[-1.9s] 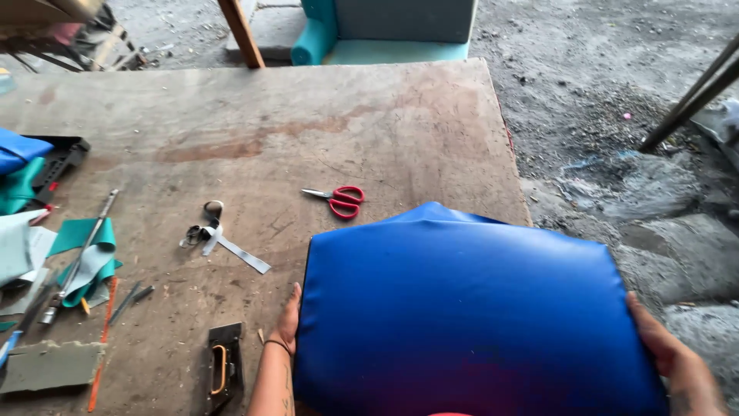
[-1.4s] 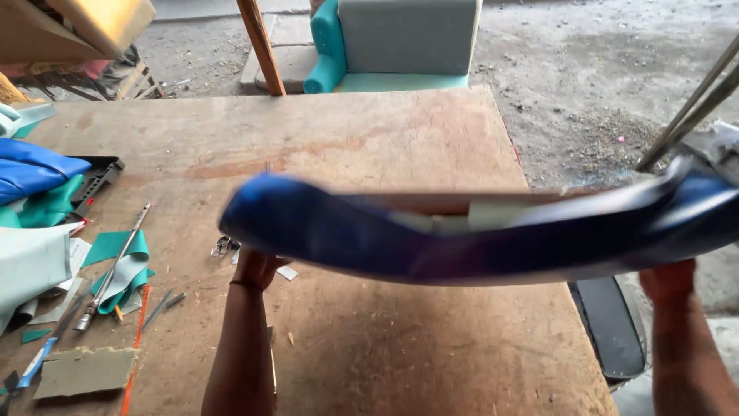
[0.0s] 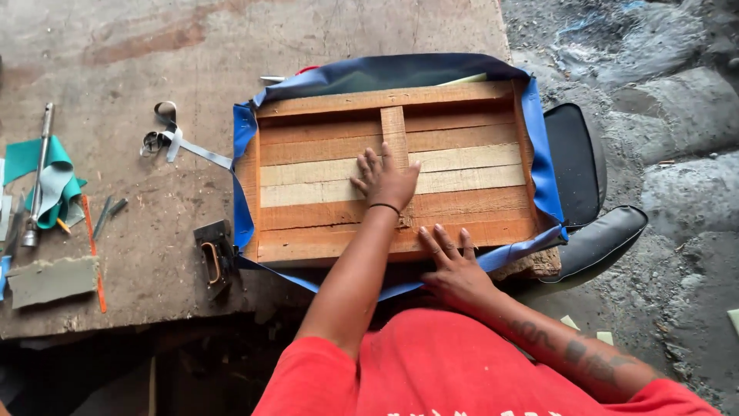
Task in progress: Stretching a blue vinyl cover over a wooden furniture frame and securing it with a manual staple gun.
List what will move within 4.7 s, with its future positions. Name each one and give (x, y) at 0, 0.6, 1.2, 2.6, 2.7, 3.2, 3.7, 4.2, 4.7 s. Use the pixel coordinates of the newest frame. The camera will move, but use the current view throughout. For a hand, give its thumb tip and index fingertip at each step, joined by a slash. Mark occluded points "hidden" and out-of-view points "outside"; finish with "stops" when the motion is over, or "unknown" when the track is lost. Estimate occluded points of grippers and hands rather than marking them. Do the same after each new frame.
wooden frame with blue vinyl cover: (395, 173) (397, 164) (395, 166) (375, 169) (378, 167) (373, 169) (367, 159) (371, 145) (376, 110)
left hand: (421, 166)/(385, 145) (413, 182)/(389, 149) (417, 182)/(390, 149) (342, 230)/(327, 221) (350, 239)/(333, 219) (349, 219)/(337, 225) (337, 168)/(329, 176) (334, 168)/(329, 173) (360, 84)/(337, 91)
right hand: (427, 290)/(426, 282) (421, 272)/(421, 266) (423, 243)/(425, 243) (384, 218)/(408, 222) (383, 214)/(408, 218) (386, 207)/(409, 214) (382, 183)/(412, 186) (384, 160)/(412, 171) (368, 77)/(390, 93)

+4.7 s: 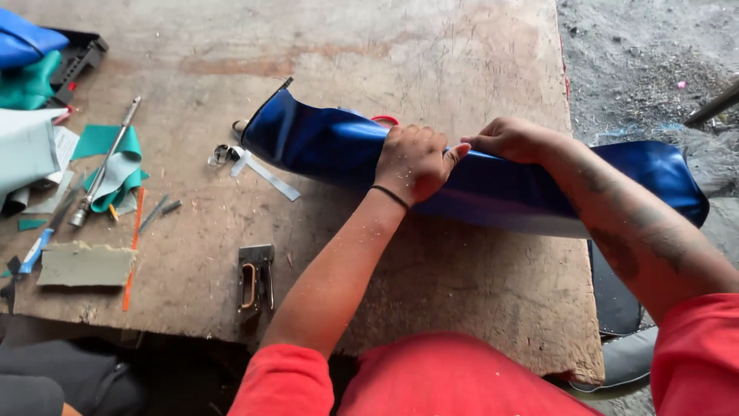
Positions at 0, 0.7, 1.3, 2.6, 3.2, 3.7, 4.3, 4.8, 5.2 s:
wooden frame with blue vinyl cover: (468, 176) (479, 160) (470, 207) (436, 230) (436, 223) (439, 221) stops
metal staple gun: (254, 283) (254, 283) (254, 283) (254, 270) (334, 344) (371, 314) (396, 329) (411, 327) (429, 333)
left hand: (467, 152)/(438, 151) (469, 107)/(443, 132) (455, 161)/(440, 171) (274, 282)/(253, 276) (355, 373)/(346, 349) (375, 338)/(370, 333) (410, 350)/(396, 343) (420, 344)/(411, 342) (435, 349)/(429, 347)
right hand: (465, 144)/(479, 162) (490, 123)/(497, 138) (468, 160)/(500, 177) (418, 293)/(441, 301) (415, 295)/(433, 302) (415, 296)/(432, 301) (417, 291)/(432, 294) (417, 290)/(431, 290) (419, 284)/(431, 279)

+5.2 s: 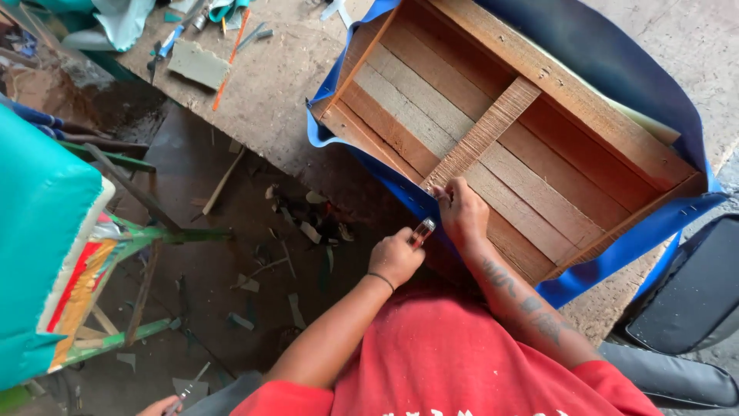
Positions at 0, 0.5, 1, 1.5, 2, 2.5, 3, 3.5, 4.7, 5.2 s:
wooden frame with blue vinyl cover: (491, 139) (486, 139) (475, 138) (421, 149) (442, 152) (468, 168) (469, 152) (475, 176) (450, 175) (455, 170)
metal staple gun: (420, 235) (351, 257) (278, 160) (279, 140) stops
left hand: (417, 249)/(415, 247) (364, 264)/(362, 263) (286, 177)/(284, 164) (305, 98)/(313, 83) (297, 180)/(297, 158) (353, 324)/(369, 308) (319, 284)/(326, 277) (342, 184)/(349, 192) (345, 197)/(349, 210) (351, 201)/(355, 212)
right hand: (434, 188)/(449, 190) (426, 212)/(443, 196) (439, 213)/(452, 203) (404, 224)/(408, 211) (497, 242)/(510, 252) (374, 188)/(412, 161) (393, 206)/(422, 189) (394, 183)/(413, 158) (349, 183)/(346, 168) (350, 172)/(351, 140)

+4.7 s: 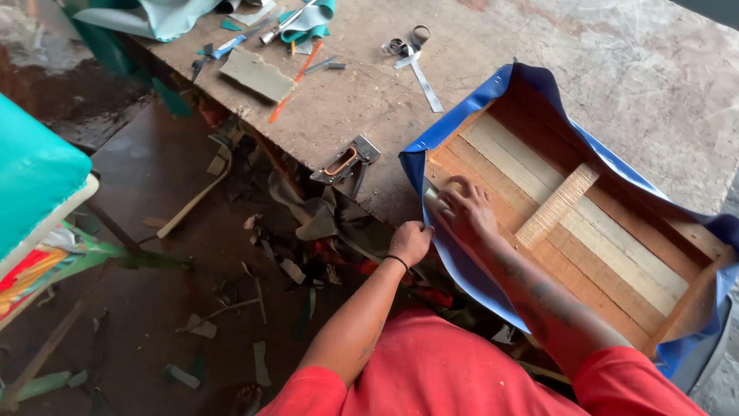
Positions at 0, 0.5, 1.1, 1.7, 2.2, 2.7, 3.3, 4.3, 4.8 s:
left hand: (432, 226)/(427, 240) (435, 231)/(430, 243) (432, 235)/(430, 249) (430, 244)/(427, 254) (431, 268)/(432, 281) (426, 256)/(428, 269) (558, 238)/(561, 206) (565, 225)/(569, 193) (558, 228)/(563, 196)
right hand: (443, 212)/(442, 197) (443, 202)/(450, 172) (434, 204)/(444, 174) (436, 206)/(424, 181) (424, 224)/(427, 205) (505, 356)/(518, 315) (517, 328)/(514, 318) (505, 316)/(503, 311) (510, 309)/(512, 310)

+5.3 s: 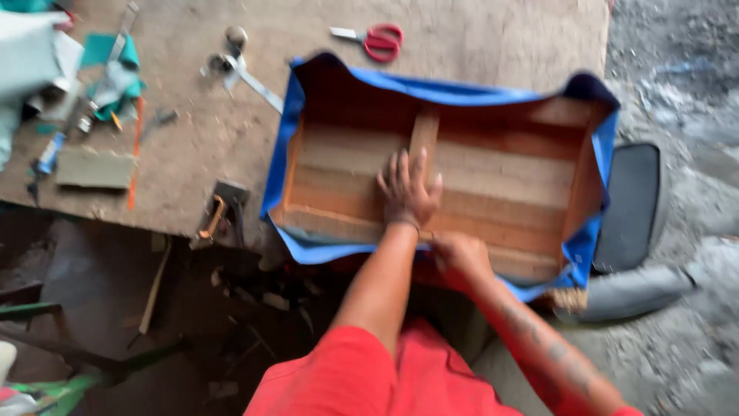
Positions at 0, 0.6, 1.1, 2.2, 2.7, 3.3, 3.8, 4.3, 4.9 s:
wooden frame with blue vinyl cover: (430, 176) (422, 182) (422, 182) (416, 175) (437, 155) (424, 170) (429, 170) (443, 162) (449, 147)
left hand: (439, 181)/(424, 151) (375, 246)/(374, 248) (377, 245)/(375, 246) (373, 156)/(362, 159) (385, 109)/(389, 111) (381, 127)/(383, 127) (376, 147)/(370, 139) (410, 157)/(381, 145) (418, 104)/(397, 114)
right hand: (435, 252)/(432, 244) (435, 267)/(432, 260) (424, 254)/(439, 259) (429, 170)/(445, 185) (438, 125)/(458, 145) (400, 137)/(424, 156) (397, 155)/(413, 171) (408, 126)/(419, 143) (421, 99)/(428, 92)

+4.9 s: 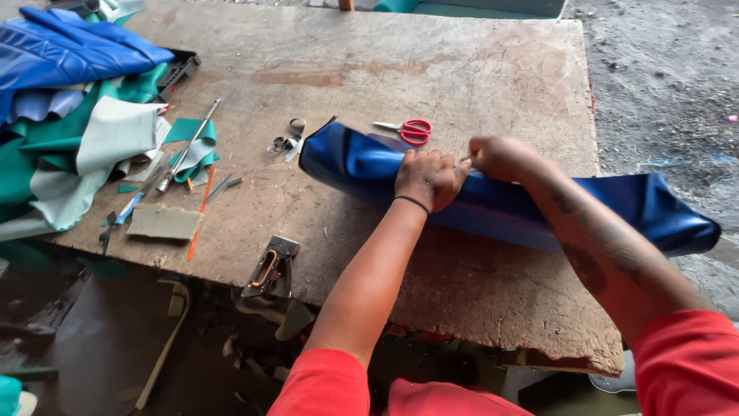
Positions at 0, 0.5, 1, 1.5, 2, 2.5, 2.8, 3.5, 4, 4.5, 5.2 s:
wooden frame with blue vinyl cover: (491, 196) (488, 185) (489, 189) (493, 187) (464, 224) (445, 247) (448, 249) (454, 250) stops
metal staple gun: (273, 268) (273, 268) (273, 268) (273, 268) (273, 268) (277, 262) (289, 326) (380, 321) (381, 330) (394, 338) (408, 342)
left hand: (472, 159)/(449, 170) (472, 146)/(455, 156) (459, 153)/(450, 162) (460, 151)/(454, 162) (384, 256)/(372, 236) (291, 281)/(275, 262) (297, 315)/(292, 320) (383, 337)/(376, 336) (387, 349)/(377, 339) (394, 361)/(390, 352) (410, 362)/(403, 352)
right hand: (465, 161)/(468, 158) (458, 193)/(487, 159) (477, 152)/(488, 163) (477, 158)/(484, 173) (465, 227)/(485, 242) (419, 300)/(439, 312) (418, 300)/(434, 310) (419, 301)/(434, 309) (420, 300)/(434, 307) (430, 296)/(425, 285) (432, 294)/(423, 277)

